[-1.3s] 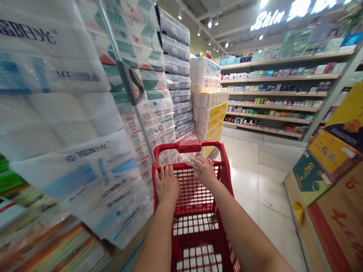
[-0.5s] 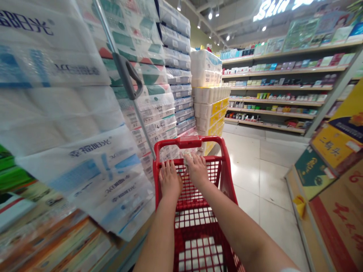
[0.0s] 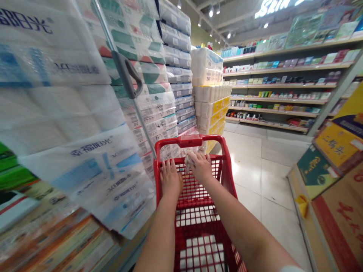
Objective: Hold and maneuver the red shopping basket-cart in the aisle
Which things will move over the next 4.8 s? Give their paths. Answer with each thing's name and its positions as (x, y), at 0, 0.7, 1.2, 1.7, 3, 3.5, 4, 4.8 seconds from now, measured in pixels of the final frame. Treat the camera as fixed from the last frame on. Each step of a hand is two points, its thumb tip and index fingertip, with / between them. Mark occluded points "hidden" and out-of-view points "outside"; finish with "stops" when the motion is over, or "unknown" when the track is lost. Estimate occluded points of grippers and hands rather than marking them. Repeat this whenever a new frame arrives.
crumpled white wiping cloth: (189, 159) (190, 159) (184, 156) (191, 159) (200, 157) (216, 149) (198, 152) (191, 155)
right hand: (190, 163)/(187, 155) (192, 163)/(188, 154) (190, 166)/(183, 159) (192, 163)/(187, 155) (200, 161)/(196, 154) (210, 156)/(207, 155) (202, 159)/(196, 153) (186, 164)/(185, 156)

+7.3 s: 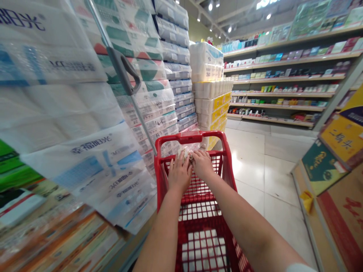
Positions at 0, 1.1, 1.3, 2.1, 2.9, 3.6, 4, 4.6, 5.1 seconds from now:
crumpled white wiping cloth: (184, 154) (180, 155) (192, 158) (201, 148) (208, 148) (199, 159) (193, 157) (191, 161) (187, 153)
left hand: (187, 165)/(185, 154) (180, 165)/(172, 152) (175, 169)/(172, 154) (177, 171)/(175, 156) (177, 172)/(175, 157) (178, 172)/(175, 157) (178, 171)/(174, 156) (178, 170)/(174, 157) (192, 166)/(192, 154)
right hand: (193, 159)/(189, 154) (182, 163)/(178, 154) (193, 158)/(191, 154) (203, 158)/(198, 153) (205, 155)/(201, 148) (200, 157)/(198, 149) (202, 149)/(197, 143) (194, 154)/(193, 149) (192, 163)/(189, 149)

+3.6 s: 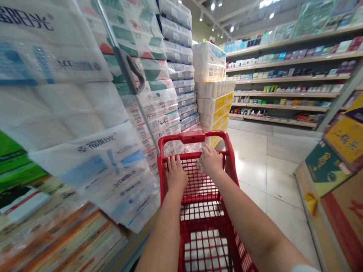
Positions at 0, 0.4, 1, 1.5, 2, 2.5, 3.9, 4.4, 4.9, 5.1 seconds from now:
crumpled white wiping cloth: (202, 158) (197, 156) (194, 160) (191, 152) (185, 154) (184, 153) (186, 151) (179, 152) (188, 153) (184, 157)
left hand: (181, 171)/(178, 156) (181, 170)/(178, 155) (181, 169)/(178, 156) (195, 165)/(195, 153) (192, 164)/(188, 153) (190, 164)/(185, 154) (191, 164)/(188, 154) (190, 164)/(186, 154) (192, 165)/(187, 153) (187, 164)/(181, 153)
right hand: (203, 156)/(201, 148) (205, 148)/(200, 142) (198, 154)/(196, 149) (195, 163)/(192, 149) (197, 162)/(190, 154) (198, 160)/(193, 153) (198, 159)/(193, 152) (199, 161)/(193, 150) (191, 162)/(187, 148) (188, 162)/(183, 153)

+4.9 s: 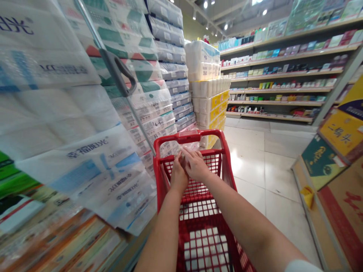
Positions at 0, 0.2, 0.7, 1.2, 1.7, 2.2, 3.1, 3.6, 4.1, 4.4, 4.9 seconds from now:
red plastic shopping cart: (197, 199) (197, 200) (197, 200) (198, 198) (199, 203) (204, 226) (200, 208) (201, 208) (200, 205) (201, 202) (202, 201)
crumpled white wiping cloth: (183, 153) (179, 158) (193, 150) (201, 149) (198, 148) (198, 155) (196, 171) (200, 164) (200, 154) (195, 162) (190, 164)
left hand: (188, 166)/(182, 154) (183, 165)/(177, 154) (187, 179)/(187, 175) (192, 175)/(188, 179) (193, 180)/(188, 184) (191, 189)/(192, 183) (187, 182)/(188, 186) (190, 182)/(190, 180) (191, 181)/(190, 179) stops
right hand: (187, 162)/(182, 149) (184, 162)/(179, 154) (196, 159)/(190, 153) (200, 155)/(195, 150) (200, 154)/(193, 151) unknown

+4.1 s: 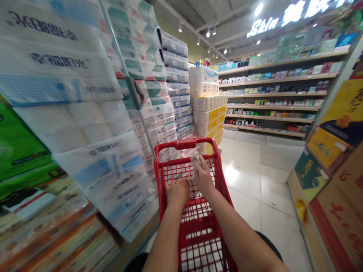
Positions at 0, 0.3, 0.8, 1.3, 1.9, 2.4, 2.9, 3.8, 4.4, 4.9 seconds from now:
crumpled white wiping cloth: (196, 159) (192, 167) (187, 168) (196, 165) (202, 165) (201, 165) (199, 168) (199, 171) (194, 176) (199, 183)
right hand: (197, 174)/(192, 162) (196, 178)/(189, 168) (192, 176)/(185, 171) (202, 173)/(194, 167) (205, 173)/(198, 168) (205, 174)/(198, 169) (204, 177)/(197, 172) (201, 180)/(196, 177) (197, 185)/(194, 182) (202, 186)/(203, 181)

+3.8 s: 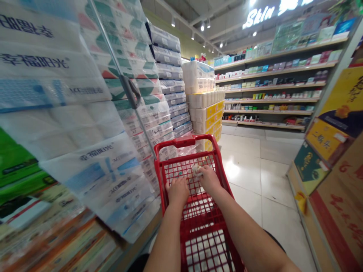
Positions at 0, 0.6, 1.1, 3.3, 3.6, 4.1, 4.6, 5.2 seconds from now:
crumpled white wiping cloth: (197, 170) (191, 176) (197, 183) hidden hidden hidden (194, 177) (201, 172)
left hand: (185, 182)/(187, 179) (183, 183)/(187, 178) (184, 183)/(187, 178) (185, 200)/(188, 193) (187, 196)/(188, 189) (190, 191)/(190, 190) (187, 190)/(188, 190) (187, 187)/(187, 189)
right hand: (198, 180)/(193, 177) (195, 184)/(191, 182) (200, 186)/(201, 181) unknown

